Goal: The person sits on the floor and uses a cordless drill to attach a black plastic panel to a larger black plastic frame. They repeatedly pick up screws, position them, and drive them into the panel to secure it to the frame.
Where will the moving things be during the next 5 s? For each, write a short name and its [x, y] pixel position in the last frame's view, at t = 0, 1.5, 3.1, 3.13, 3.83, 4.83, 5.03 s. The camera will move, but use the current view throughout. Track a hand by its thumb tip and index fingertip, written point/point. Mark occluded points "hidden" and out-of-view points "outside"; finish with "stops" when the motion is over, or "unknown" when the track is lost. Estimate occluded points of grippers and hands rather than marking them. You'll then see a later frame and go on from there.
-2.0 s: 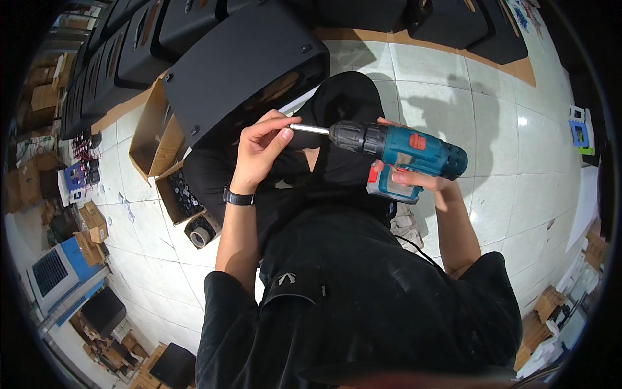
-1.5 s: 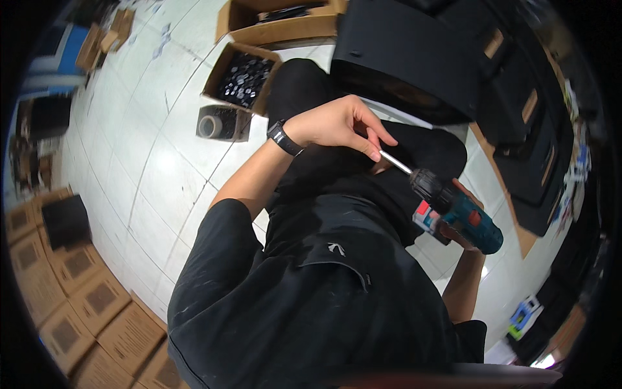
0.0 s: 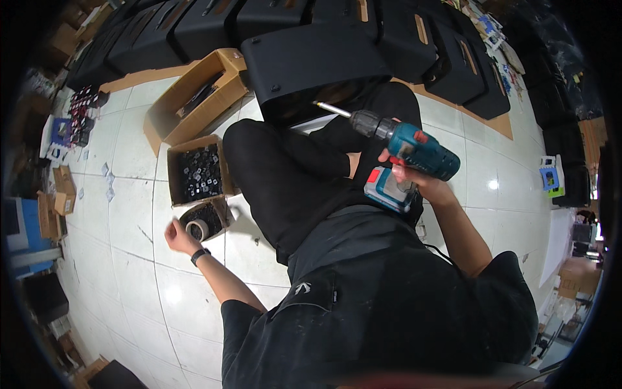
teal cordless drill: [408, 148] [423, 183] [278, 1] [278, 2] outside [289, 5] [290, 6]
small black screw: hidden [303, 155] [256, 41] [256, 42] [256, 38] [259, 44] [258, 45]
left hand: [176, 217]/[171, 221] [288, 156]/[297, 147] [260, 55]/[257, 43] [261, 55]/[257, 44] [261, 47]/[258, 43] stops
right hand: [393, 173]/[389, 140] [408, 191]/[403, 155] [272, 19]/[275, 21] [273, 20]/[275, 22] [273, 16]/[277, 17] [286, 22]/[286, 20] [288, 24]/[290, 22]

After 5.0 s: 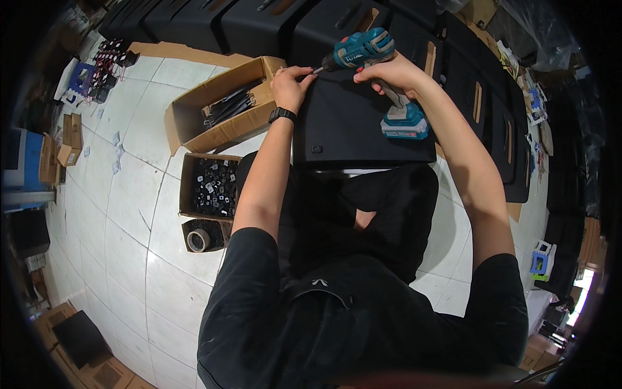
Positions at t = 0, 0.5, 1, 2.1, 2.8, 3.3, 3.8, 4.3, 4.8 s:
teal cordless drill: [365, 54] [372, 55] [385, 63] [372, 44] [348, 33] [341, 29] [335, 36] [396, 73] [401, 82]
right hand: [356, 78]/[359, 73] [358, 78]/[363, 75] [374, 93]/[371, 76] [358, 75]/[361, 70] [342, 58]/[344, 58] [339, 51]/[341, 53] [337, 51]/[341, 53] [336, 46]/[343, 46] [338, 46]/[346, 46]

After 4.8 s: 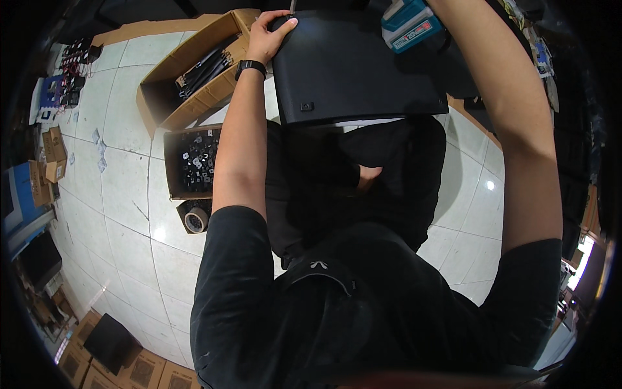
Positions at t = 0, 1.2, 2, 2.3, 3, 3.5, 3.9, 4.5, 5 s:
teal cordless drill: [406, 21] [400, 15] outside outside [358, 3] [388, 17] [475, 144] [505, 166] [518, 146]
small black screw: hidden hidden hidden hidden hidden hidden [285, 119] [402, 108] [418, 83]
left hand: [296, 22]/[289, 14] [296, 22]/[289, 16] [173, 204]/[170, 204] [198, 208]/[196, 211] [192, 211]/[189, 216] [168, 196]/[168, 189] [275, 124]/[281, 106] [399, 111]/[405, 98] [416, 90]/[424, 78]
right hand: outside outside outside [327, 2]/outside [337, 28]/[341, 25] [362, 37]/[365, 35] [452, 176]/[444, 161] [488, 187]/[485, 170] [504, 165]/[505, 133]

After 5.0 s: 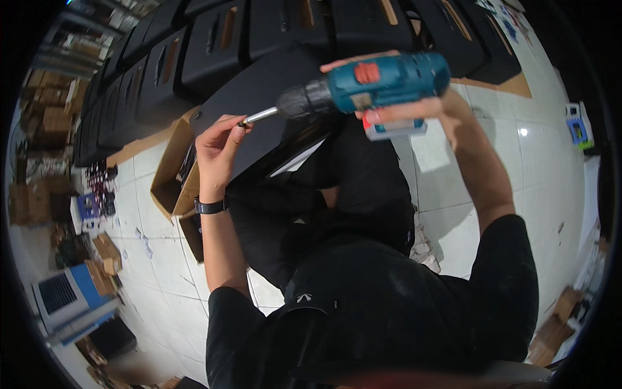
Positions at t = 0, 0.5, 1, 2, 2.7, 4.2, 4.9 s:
teal cordless drill: [374, 86] outside [305, 3] [345, 8] [342, 6] [349, 13] [307, 9]
small black screw: [242, 124] [281, 41] [287, 40] [286, 43] stops
left hand: [243, 129]/[247, 115] [283, 46]/[280, 44] [291, 44]/[289, 43] [293, 45]/[288, 43] [292, 45]/[289, 45] [296, 49]/[288, 45] [284, 62]/[288, 43]
right hand: [367, 121]/[345, 88] [310, 22]/[314, 19] [310, 17]/[314, 17] [303, 16]/[309, 16] [308, 14]/[313, 13] [295, 18]/[301, 17] [290, 24]/[295, 22]

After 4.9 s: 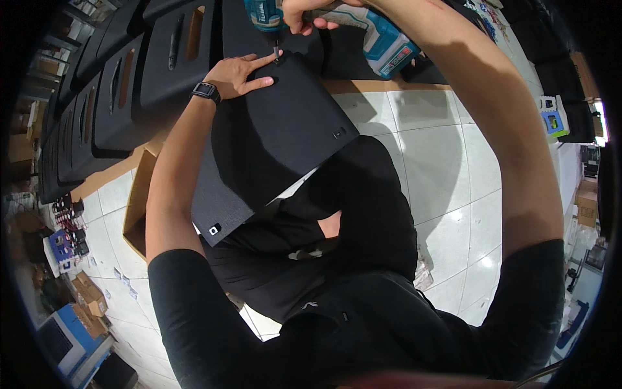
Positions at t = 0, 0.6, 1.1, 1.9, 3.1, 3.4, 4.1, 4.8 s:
teal cordless drill: [316, 14] [321, 18] [358, 18] [393, 35] [397, 39] stops
right hand: [291, 33]/[298, 31] [301, 30]/[311, 29] [310, 24]/[319, 23] [301, 23]/[311, 22] stops

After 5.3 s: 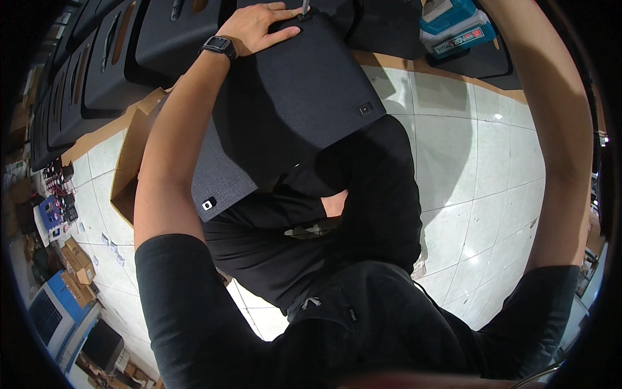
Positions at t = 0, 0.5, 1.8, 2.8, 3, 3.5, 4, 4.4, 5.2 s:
teal cordless drill: [451, 23] [438, 25] [446, 26] [448, 18] [491, 36] [445, 122] [423, 159] [414, 146] [421, 144]
left hand: [296, 31]/[294, 12] [300, 25]/[307, 9] [305, 21]/[295, 13] [309, 21]/[299, 12] [286, 27]/[277, 19] [299, 19]/[288, 12] [294, 19]/[281, 10] [309, 48]/[302, 34] [347, 107]/[338, 94]
right hand: outside outside outside outside outside [432, 118]/[453, 105] [415, 151]/[421, 143] [408, 150]/[411, 144] [381, 137]/[391, 133]

